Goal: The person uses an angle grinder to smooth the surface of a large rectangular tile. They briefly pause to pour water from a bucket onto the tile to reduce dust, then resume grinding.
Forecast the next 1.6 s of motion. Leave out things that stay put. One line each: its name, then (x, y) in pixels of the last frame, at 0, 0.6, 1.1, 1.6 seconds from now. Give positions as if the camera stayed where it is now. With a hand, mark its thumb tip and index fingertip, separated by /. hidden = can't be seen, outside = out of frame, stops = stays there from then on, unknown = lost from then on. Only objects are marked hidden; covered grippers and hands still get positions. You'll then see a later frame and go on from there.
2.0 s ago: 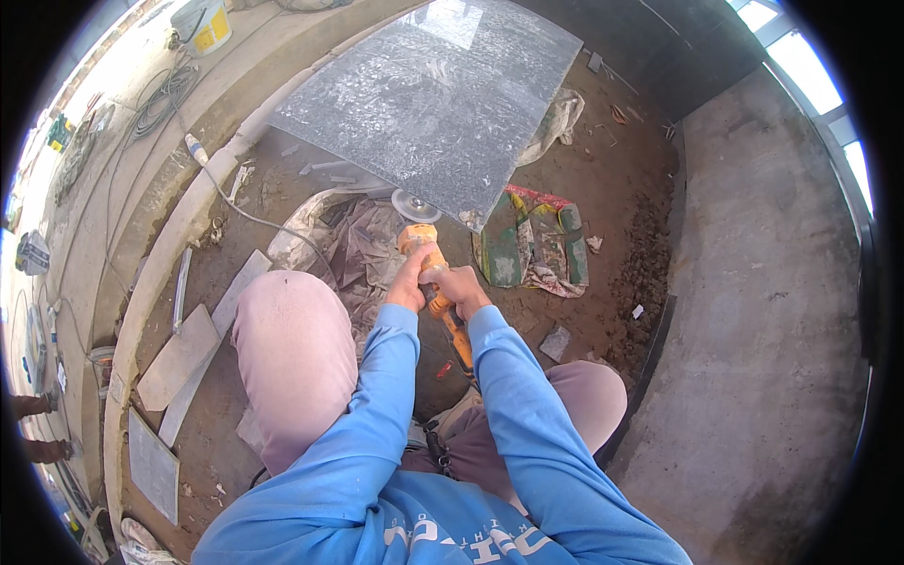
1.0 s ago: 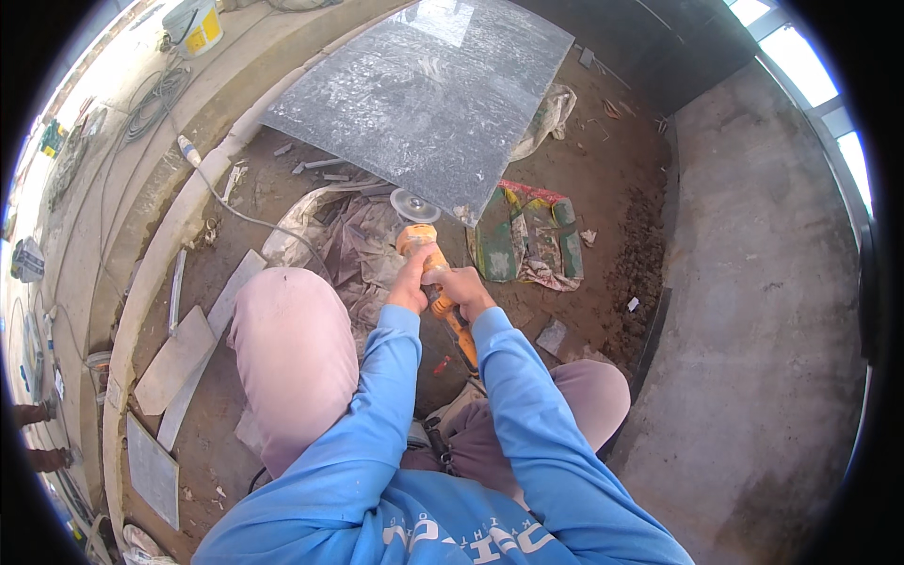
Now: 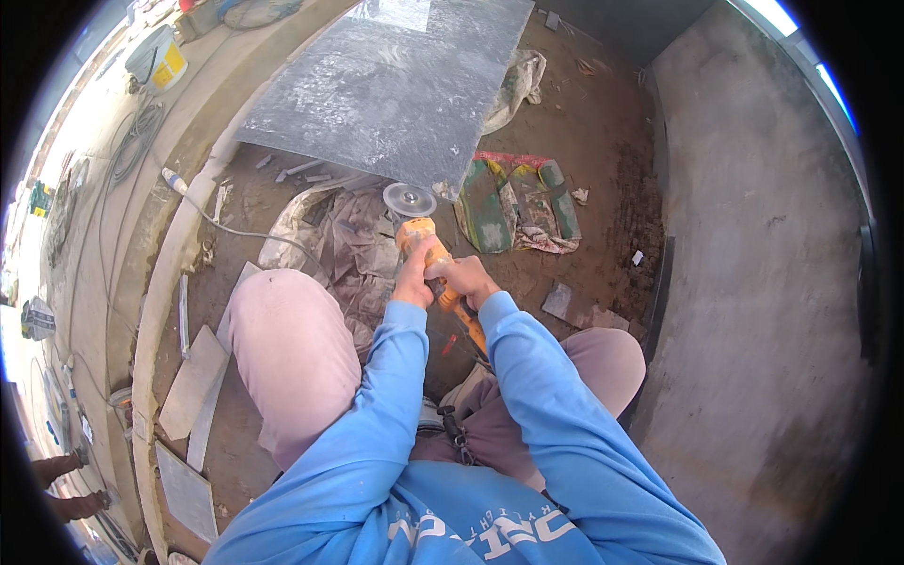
orange angle grinder: (436, 254) (432, 251) (428, 248) (419, 240)
left hand: (428, 237)/(435, 240) (426, 234)/(430, 236) (422, 231)/(428, 235) (413, 224)/(419, 228)
right hand: (428, 273)/(435, 276) (424, 268)/(432, 273) (419, 264)/(428, 270) (411, 256)/(420, 262)

